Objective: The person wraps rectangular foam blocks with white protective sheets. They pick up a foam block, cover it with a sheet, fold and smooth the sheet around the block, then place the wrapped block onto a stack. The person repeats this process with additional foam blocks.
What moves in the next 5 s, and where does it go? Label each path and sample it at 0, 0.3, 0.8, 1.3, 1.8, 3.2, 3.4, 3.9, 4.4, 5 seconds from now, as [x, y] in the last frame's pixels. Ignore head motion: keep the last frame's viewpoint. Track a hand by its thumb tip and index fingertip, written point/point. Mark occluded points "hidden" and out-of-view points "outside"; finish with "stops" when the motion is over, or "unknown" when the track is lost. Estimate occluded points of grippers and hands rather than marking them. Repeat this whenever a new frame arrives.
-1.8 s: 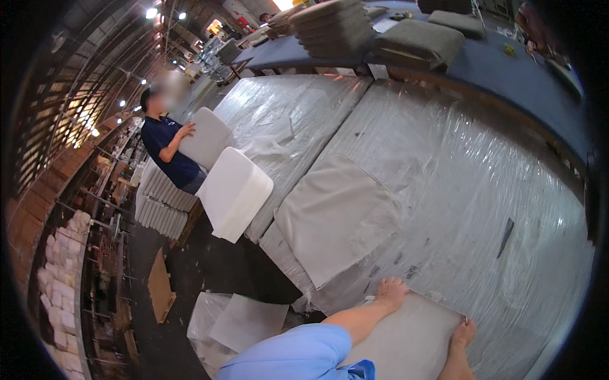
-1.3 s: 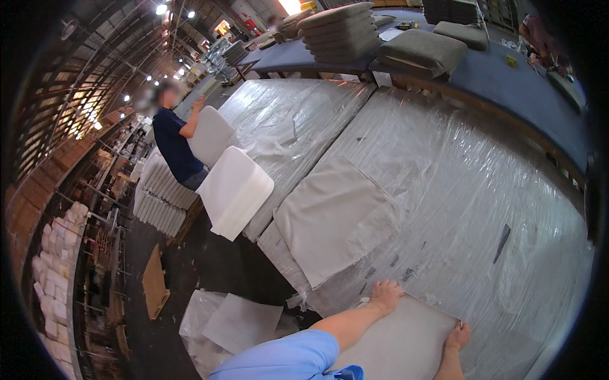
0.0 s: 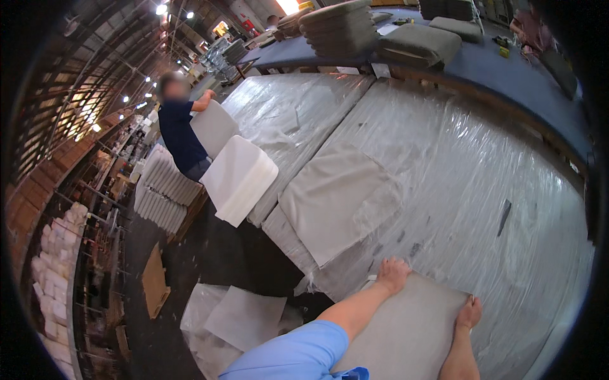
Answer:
grey fabric-covered cushion: [407, 332] [406, 333] [404, 332] [399, 332] [402, 328] [439, 293] [436, 310] [431, 302] [434, 261] [434, 273]
left hand: [408, 271]/[404, 271] [408, 270]/[402, 271] [405, 272]/[401, 273] [382, 294]/[371, 276] [388, 287]/[372, 294] [454, 301]/[434, 249] [456, 299]/[445, 255] [442, 292]/[424, 242] [440, 287]/[423, 233] [456, 221]/[436, 177]
right hand: [472, 295]/[469, 303] [470, 296]/[468, 304] [468, 295]/[465, 301] [467, 333]/[476, 326] [459, 326]/[459, 340] [469, 282]/[471, 253] [421, 299]/[442, 219] [422, 240]/[441, 195] [426, 180]/[440, 143] [431, 151]/[424, 160]

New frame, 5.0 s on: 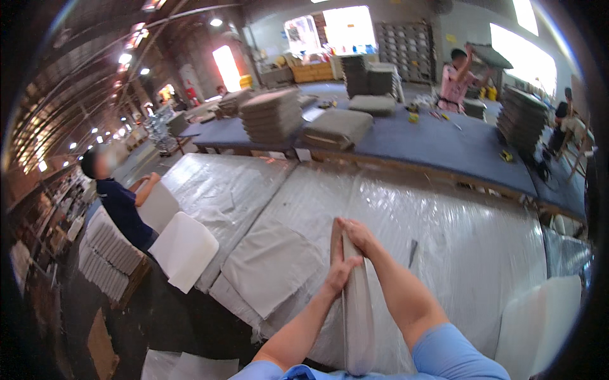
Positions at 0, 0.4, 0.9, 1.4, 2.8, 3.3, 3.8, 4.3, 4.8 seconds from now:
grey fabric-covered cushion: [356, 296] [356, 302] [355, 303] [356, 296] [370, 302] [370, 300] [375, 305] [354, 301] [353, 275]
left hand: [359, 258]/[345, 234] [353, 243]/[349, 230] [339, 231]/[344, 220] [335, 234]/[340, 231] [353, 228]/[359, 244] [357, 228]/[364, 242] [360, 226]/[371, 237] [355, 232]/[353, 232] [309, 209]/[318, 213]
right hand: [340, 218]/[338, 224] [370, 220]/[358, 220] [361, 231]/[358, 232] [357, 226]/[353, 230] [372, 210]/[373, 230] [371, 209]/[373, 229] [374, 214]/[378, 225] [390, 320]/[387, 314] [381, 335]/[402, 312]

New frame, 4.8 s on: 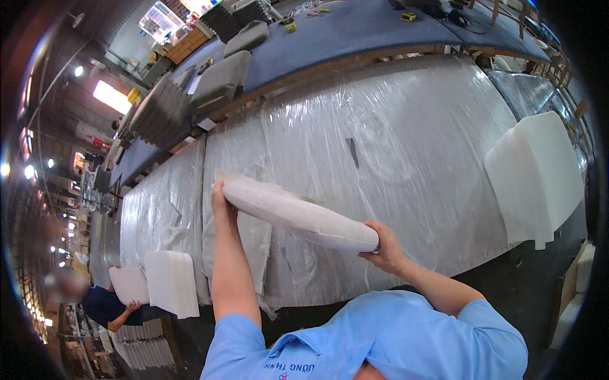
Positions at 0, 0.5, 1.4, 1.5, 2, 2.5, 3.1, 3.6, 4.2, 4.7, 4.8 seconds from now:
grey fabric-covered cushion: [295, 215] [296, 256] [316, 262] [315, 263] [343, 266] [418, 311] outside hidden hidden hidden hidden
left hand: [220, 180]/[232, 176] [226, 263]/[237, 252] [242, 289]/[257, 281] [244, 289]/[258, 281] [289, 268]/[298, 260] [387, 263]/[392, 246] [468, 363]/[487, 344] [524, 371]/[520, 368] unknown
right hand: [361, 256]/[367, 224] [361, 237]/[351, 217] [375, 201]/[355, 210] [371, 204]/[354, 212] [378, 236]/[378, 224] [426, 330]/[441, 310] outside outside unknown

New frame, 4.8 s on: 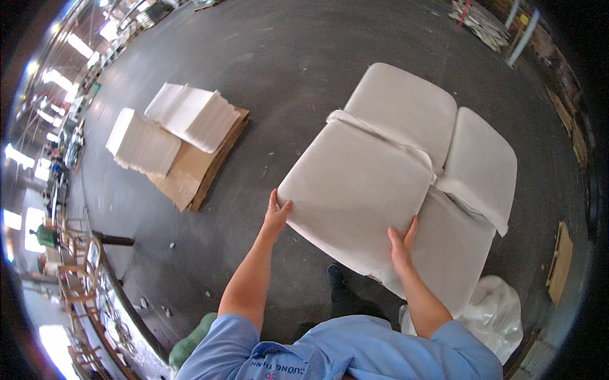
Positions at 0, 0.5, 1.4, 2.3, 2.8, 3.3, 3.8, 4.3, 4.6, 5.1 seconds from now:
grey fabric-covered cushion: [357, 195] [359, 194] hidden [363, 180] stops
left hand: [291, 199]/[276, 187] [295, 308]/[296, 306] outside outside outside outside outside outside outside outside
right hand: [390, 227]/[416, 214] [399, 217]/[422, 207] [257, 338]/[256, 325] outside outside outside outside outside outside [187, 364]/[186, 359]

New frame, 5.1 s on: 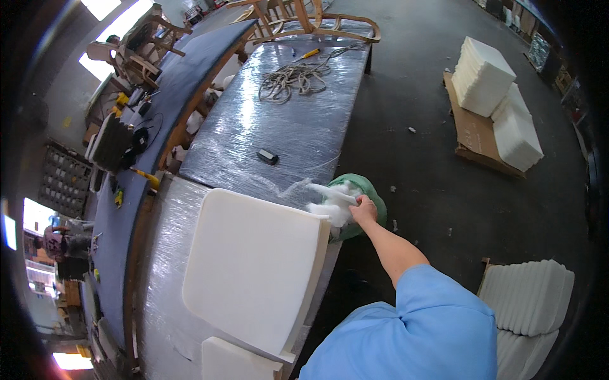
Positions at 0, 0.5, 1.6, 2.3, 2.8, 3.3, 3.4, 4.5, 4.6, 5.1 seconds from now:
white fiber batting wad: [333, 195] [306, 165] outside outside outside outside outside outside outside outside
left hand: [289, 352]/[283, 353] [298, 367]/[296, 368] outside outside outside outside outside outside outside/[224, 378] outside
right hand: [352, 204]/[358, 201] [331, 151]/[330, 152] outside outside outside [220, 379]/[223, 379] [215, 379]/[219, 379] [215, 375]/[216, 371] stops

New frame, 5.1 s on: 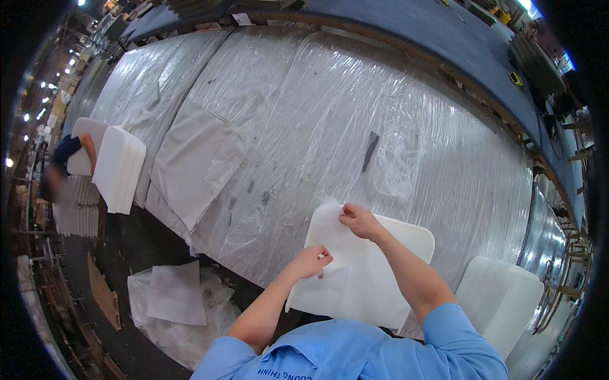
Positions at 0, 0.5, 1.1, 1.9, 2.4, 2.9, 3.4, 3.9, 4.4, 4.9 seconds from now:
white fiber batting wad: [329, 275] [323, 267] [327, 271] [332, 264] [333, 265] [318, 268] [313, 269] [315, 253] [308, 263] [328, 295]
left hand: [330, 256]/[326, 255] [333, 249]/[324, 242] [341, 256]/[336, 261] [335, 252]/[332, 255] [347, 262]/[345, 267] [319, 262]/[323, 255] [322, 245]/[325, 240] [321, 218]/[323, 217] [323, 239]/[321, 215] [357, 275]/[359, 257]
right hand: [340, 218]/[342, 217] [335, 244]/[332, 238] [337, 246]/[336, 249] [350, 238]/[344, 244] [343, 236]/[347, 236] [336, 249]/[338, 247] [337, 212]/[341, 212] [340, 202]/[343, 198] [340, 209]/[337, 214] [410, 241]/[411, 242]

